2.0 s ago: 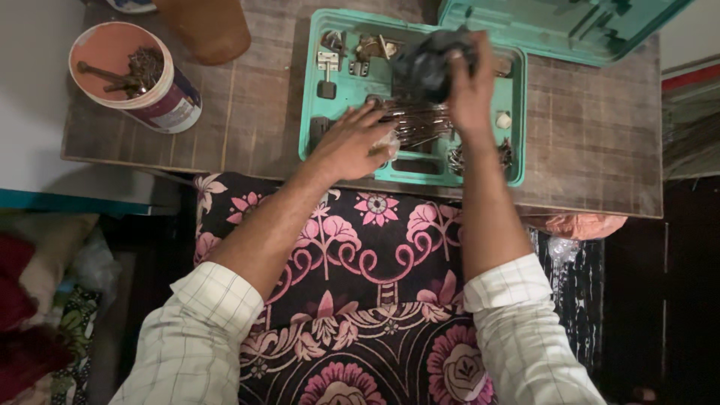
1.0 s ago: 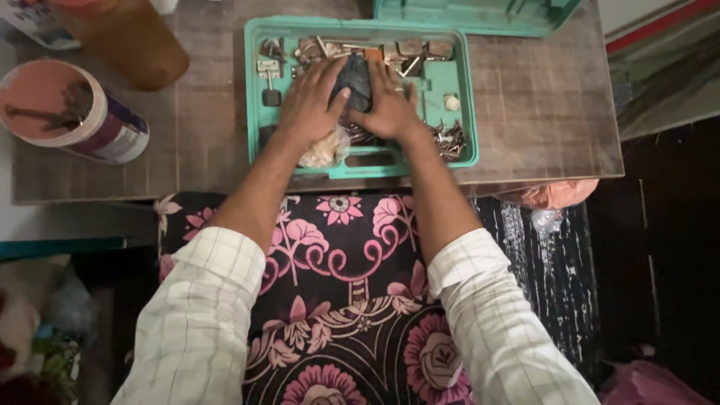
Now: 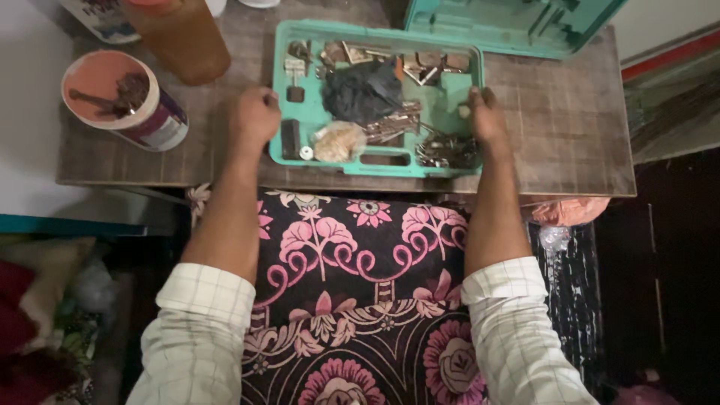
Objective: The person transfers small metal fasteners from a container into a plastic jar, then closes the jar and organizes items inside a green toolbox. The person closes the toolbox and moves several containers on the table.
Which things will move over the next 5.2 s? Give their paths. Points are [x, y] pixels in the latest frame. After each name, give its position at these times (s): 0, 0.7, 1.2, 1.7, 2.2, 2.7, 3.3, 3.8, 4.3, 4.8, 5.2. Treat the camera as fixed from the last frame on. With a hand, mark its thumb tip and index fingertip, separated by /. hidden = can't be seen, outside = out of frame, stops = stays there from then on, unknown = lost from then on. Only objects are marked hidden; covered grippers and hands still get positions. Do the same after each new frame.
black plastic bag: [362, 91] [362, 91] [362, 91] [362, 91] [362, 91] [362, 91] [362, 91] [362, 91] [362, 91] [362, 91] [349, 78]
small silver metal rod: [429, 75] [429, 75] [429, 75] [429, 75] [429, 75] [429, 75] [418, 68] [442, 83] [435, 71] [415, 68] [407, 68]
left hand: [273, 97]/[273, 96] [288, 83]/[275, 53] [291, 82]/[281, 55] [292, 82]/[282, 55] [294, 83]/[283, 56] [295, 83]/[285, 57] [295, 83]/[284, 59] [300, 84]/[289, 57] [301, 84]/[289, 57] [300, 86]/[291, 58] [345, 111]/[339, 67]
right hand: [476, 91]/[486, 91] [430, 129]/[438, 122] [440, 141]/[433, 137] [446, 160]/[442, 152] [441, 145]/[439, 139] [448, 143]/[441, 139] [427, 91]/[428, 81] [454, 97]/[463, 91] [447, 85]/[453, 77] [405, 68]/[413, 61] [353, 103]/[365, 55]

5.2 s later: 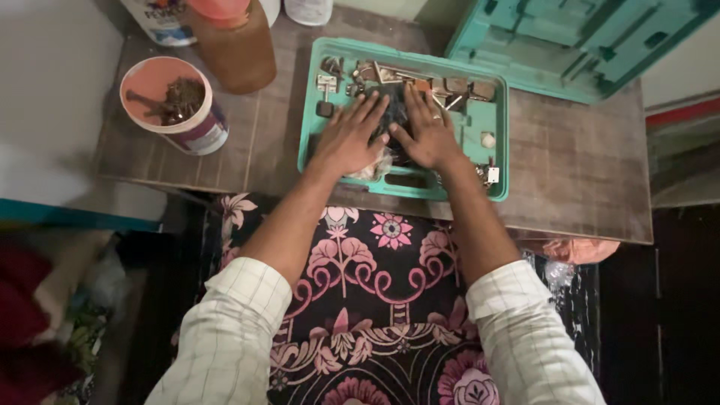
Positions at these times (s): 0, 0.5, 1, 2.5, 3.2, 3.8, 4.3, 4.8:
small clear bag of beige pieces: [370, 168] [370, 168] [360, 163] [352, 165] stops
left hand: [384, 141]/[383, 99] [382, 140]/[383, 99] [347, 180]/[351, 156] [305, 131]/[310, 122] [319, 160]/[320, 146] [315, 149]/[318, 143] [317, 151]/[320, 152] [319, 163]/[325, 158]
right hand: [391, 133]/[407, 90] [384, 135]/[407, 90] [390, 189]/[402, 123] [384, 159]/[378, 145] [378, 162]/[372, 150] stops

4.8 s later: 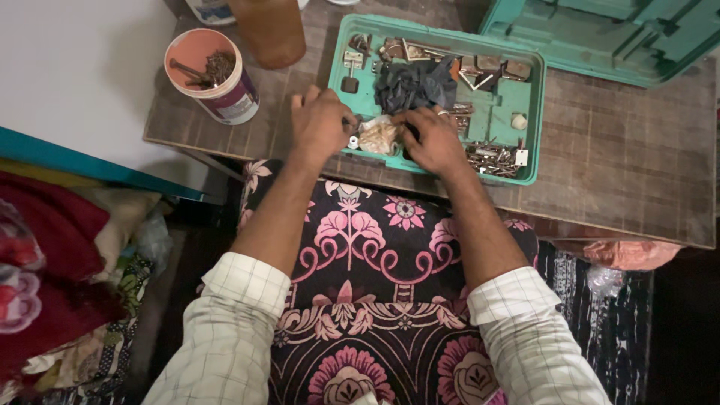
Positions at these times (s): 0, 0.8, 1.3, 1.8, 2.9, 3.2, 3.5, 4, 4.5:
green toolbox lid: [605, 29] [605, 29] [605, 29] outside [418, 57] [394, 60] [391, 59] [407, 74] [429, 77]
black plastic bag: [416, 87] [415, 77] [417, 72] [417, 72] hidden hidden hidden hidden hidden
left hand: [347, 128]/[352, 123] [423, 91]/[419, 49] [394, 100]/[382, 52] [362, 68]/[347, 36] [312, 37]/[346, 45] [316, 39]/[343, 47] [311, 38]/[334, 36] [331, 54]/[335, 45] [338, 55]/[333, 44]
right hand: [401, 132]/[398, 120] [414, 102]/[431, 56] [455, 79]/[471, 49] outside [445, 113]/[436, 102] [427, 131]/[424, 128] [408, 139]/[409, 126] [512, 110]/[539, 97] [537, 106]/[554, 96]

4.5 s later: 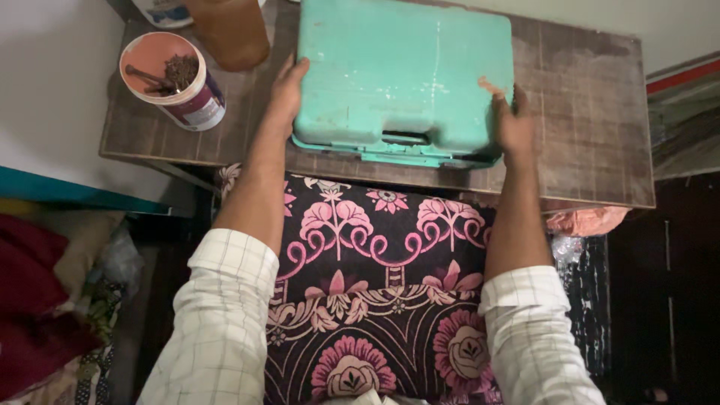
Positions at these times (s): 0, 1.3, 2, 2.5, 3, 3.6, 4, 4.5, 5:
green toolbox lid: [403, 77] [409, 78] [409, 79] [416, 84] [419, 87] [418, 91] stops
left hand: [305, 62]/[298, 52] [314, 74]/[298, 59] [313, 82]/[295, 64] [368, 161]/[358, 109] [359, 161]/[362, 107] [338, 164]/[358, 118] [351, 169]/[355, 120] stops
right hand: [499, 97]/[513, 86] [497, 104]/[523, 85] [488, 108]/[513, 83] stops

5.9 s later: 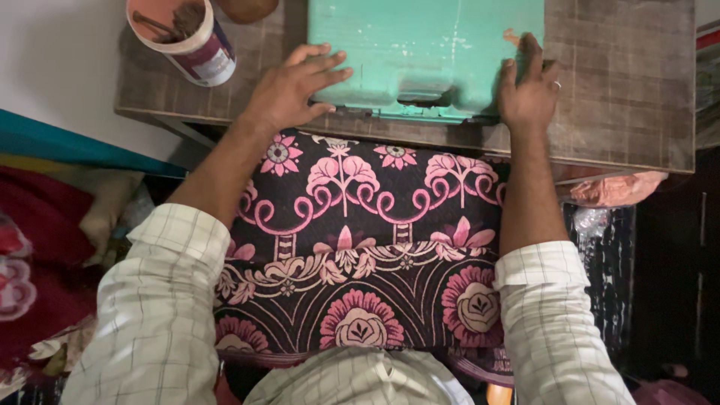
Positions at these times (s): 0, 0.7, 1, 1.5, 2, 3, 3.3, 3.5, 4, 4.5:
left hand: [327, 113]/[351, 72] [335, 116]/[352, 68] [344, 130]/[333, 117] [352, 109]/[349, 117] [353, 112]/[353, 114] [318, 78]/[288, 66] [323, 75]/[303, 56] [326, 77]/[304, 55] [362, 124]/[302, 56] [358, 122]/[307, 66]
right hand: [507, 63]/[532, 34] [508, 62]/[531, 34] [507, 65]/[529, 37] [510, 63]/[532, 35] [508, 66]/[533, 37] [507, 73]/[530, 45] [503, 72]/[529, 45] [503, 78]/[527, 51] [478, 139]/[502, 62] [475, 137]/[502, 62]

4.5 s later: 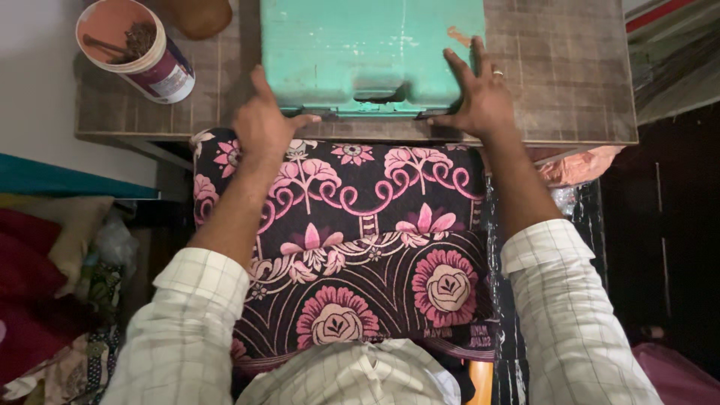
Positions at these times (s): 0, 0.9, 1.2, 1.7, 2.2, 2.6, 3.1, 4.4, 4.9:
left hand: [316, 121]/[257, 70] [315, 124]/[256, 43] [316, 125]/[259, 45] [314, 126]/[254, 43] [320, 123]/[253, 50] [315, 121]/[258, 53] [312, 121]/[258, 53] [317, 102]/[256, 43] [270, 61]/[259, 53]
right hand: [433, 125]/[449, 50] [434, 123]/[453, 62] [431, 123]/[456, 66] [443, 122]/[455, 66] [442, 120]/[454, 66] [443, 120]/[457, 66] [444, 119]/[457, 66] [424, 110]/[438, 66] [354, 120]/[359, 98]

